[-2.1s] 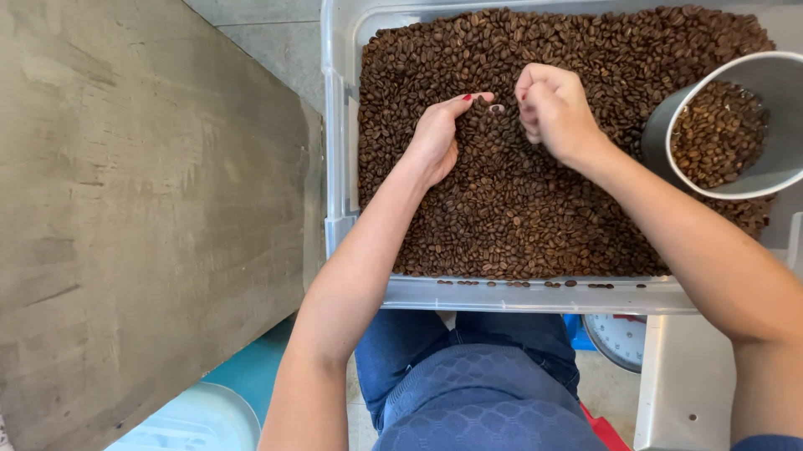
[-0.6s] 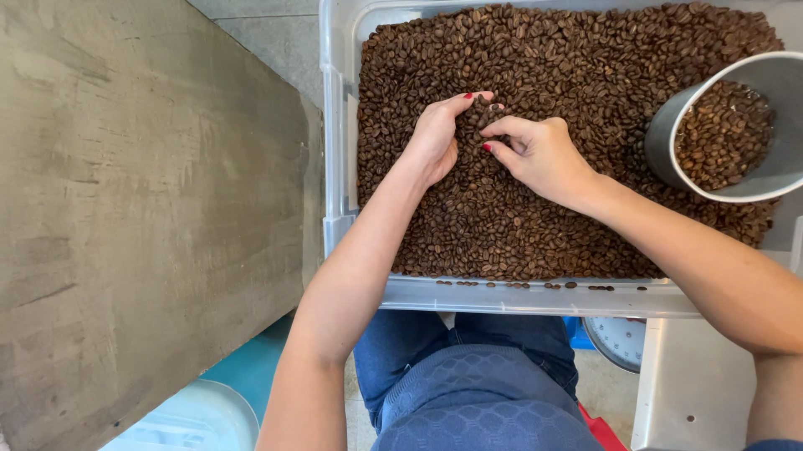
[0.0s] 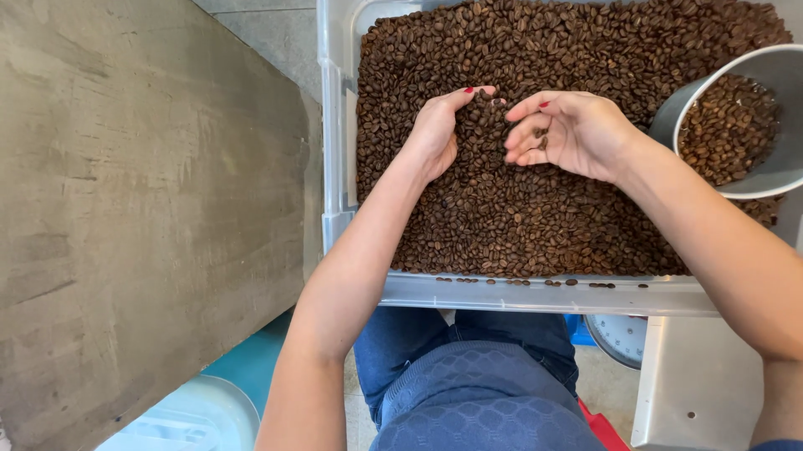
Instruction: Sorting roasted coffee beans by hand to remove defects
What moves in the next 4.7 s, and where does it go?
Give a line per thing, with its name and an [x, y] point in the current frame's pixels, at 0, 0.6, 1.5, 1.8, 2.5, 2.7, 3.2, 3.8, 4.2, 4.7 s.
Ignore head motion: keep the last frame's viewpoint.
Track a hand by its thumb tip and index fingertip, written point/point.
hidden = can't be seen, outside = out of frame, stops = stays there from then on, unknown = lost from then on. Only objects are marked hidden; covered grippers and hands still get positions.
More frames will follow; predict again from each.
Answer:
left hand: [469, 89]/[490, 86] [468, 91]/[491, 88] [470, 93]/[495, 96] [472, 93]/[498, 96] [470, 95]/[495, 101] [472, 95]/[495, 103] [476, 100]/[502, 103] [476, 98]/[491, 106] [474, 95]/[497, 105] [474, 96]/[503, 102]
right hand: [542, 109]/[510, 116] [545, 127]/[529, 139] [544, 135]/[528, 150] [535, 132]/[514, 134] [497, 152]/[481, 140] [496, 151]/[483, 142] [535, 106]/[540, 121] [525, 124]/[511, 116] [509, 152]/[495, 142] [555, 146]/[545, 132]

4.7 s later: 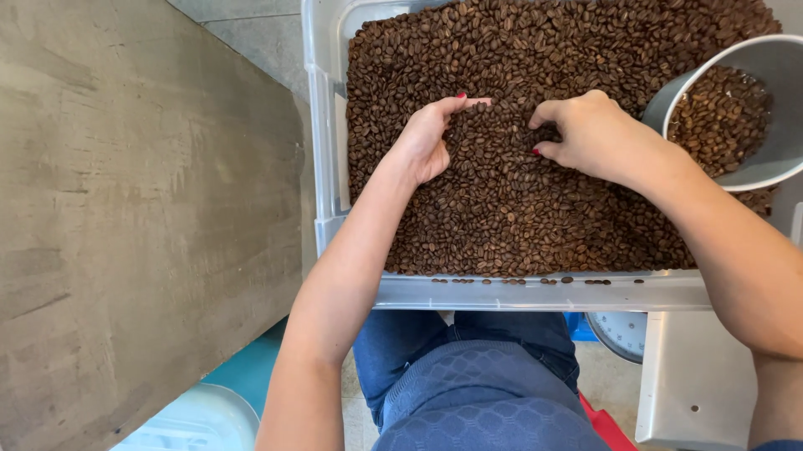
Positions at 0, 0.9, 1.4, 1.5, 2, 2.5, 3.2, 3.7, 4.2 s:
left hand: [462, 96]/[492, 101] [465, 95]/[490, 101] [459, 88]/[483, 95] [465, 74]/[487, 82] [401, 52]/[412, 34] [443, 79]/[439, 85] [474, 94]/[483, 120] [468, 105]/[483, 124] [462, 104]/[481, 122]
right hand: [546, 143]/[535, 129] [524, 118]/[516, 116] [550, 99]/[543, 104] [558, 104]/[539, 111] [756, 95]/[707, 89] [568, 128]/[542, 102] [511, 129]/[489, 109] [508, 150]/[485, 135] [486, 193]/[475, 156]

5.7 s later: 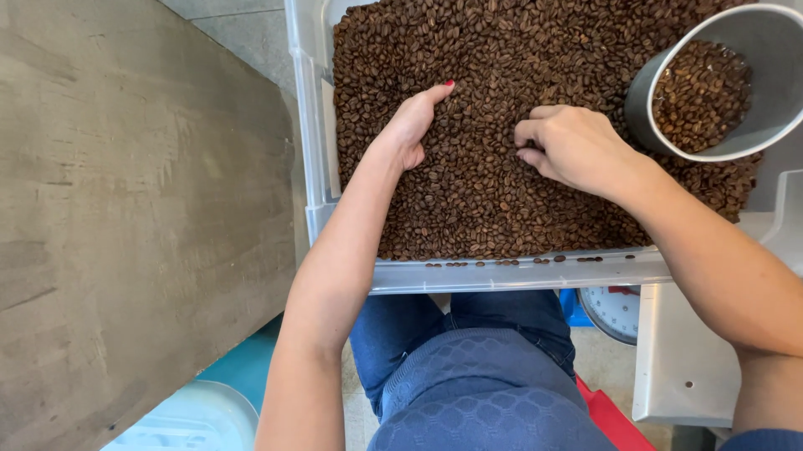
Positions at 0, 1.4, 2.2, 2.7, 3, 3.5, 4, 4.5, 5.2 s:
right hand: [529, 154]/[525, 149] [535, 187]/[539, 200] [524, 211]/[520, 209] [491, 237]/[474, 227] [491, 235]/[484, 228] [540, 193]/[529, 198] [505, 208]/[485, 204] [493, 221]/[482, 221] [479, 222]/[478, 213]

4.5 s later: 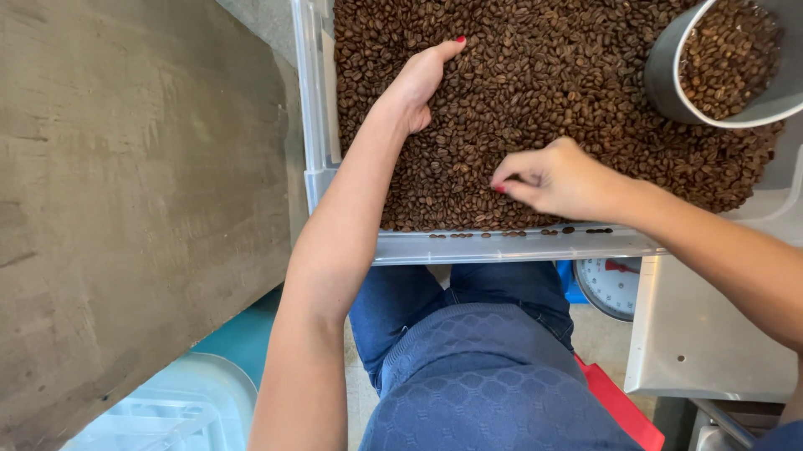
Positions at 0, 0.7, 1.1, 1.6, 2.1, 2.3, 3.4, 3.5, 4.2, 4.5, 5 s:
left hand: [462, 40]/[474, 59] [462, 40]/[470, 57] [463, 40]/[461, 54] [466, 40]/[457, 58] [468, 40]/[455, 56] [467, 38]/[454, 55] [469, 39]/[470, 57] [469, 39]/[469, 58] [469, 38]/[458, 55] [469, 34]/[468, 64] [469, 33]/[469, 63]
right hand: [504, 192]/[492, 192] [488, 193]/[487, 184] [555, 194]/[559, 208] [565, 146]/[556, 126] [559, 148]/[556, 129] [580, 134]/[574, 131] [547, 124]/[547, 118] [547, 123]/[544, 114] [619, 121]/[597, 131] [597, 121]/[584, 103] [605, 120]/[593, 104]

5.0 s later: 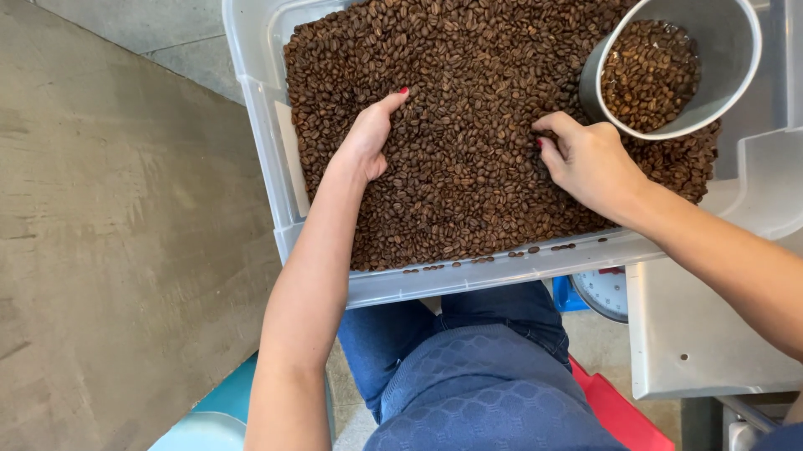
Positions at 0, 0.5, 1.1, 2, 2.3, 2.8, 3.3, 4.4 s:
right hand: [548, 143]/[535, 130] [545, 209]/[537, 190] [533, 174]/[520, 169] [538, 177]/[534, 192] [513, 205]/[499, 202] [508, 208]/[497, 201] [527, 186]/[520, 206] [664, 54]/[654, 71]

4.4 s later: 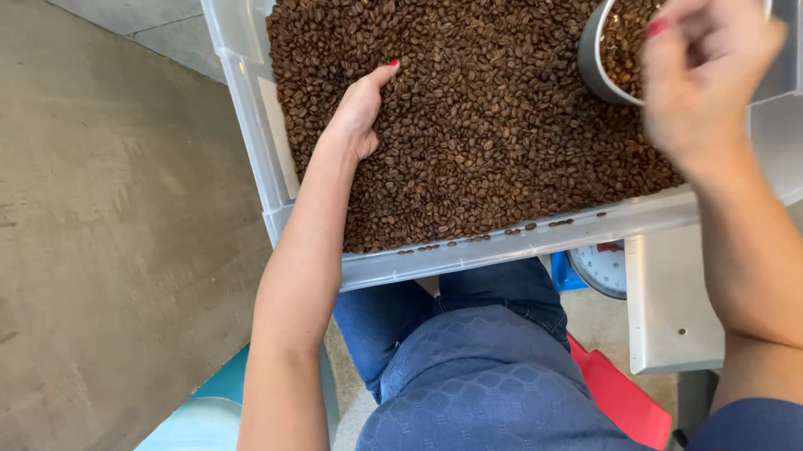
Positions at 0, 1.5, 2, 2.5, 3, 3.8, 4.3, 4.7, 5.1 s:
left hand: [396, 63]/[409, 76] [401, 66]/[413, 77] [401, 60]/[415, 85] [387, 69]/[411, 87] [385, 66]/[381, 80] stops
right hand: [667, 15]/[657, 34] [550, 151]/[548, 137] [453, 166]/[466, 115] [454, 65]/[444, 63] outside/[490, 1] [488, 46]/[462, 46] [487, 170]/[478, 159] [490, 167]/[482, 166] [511, 67]/[499, 49]

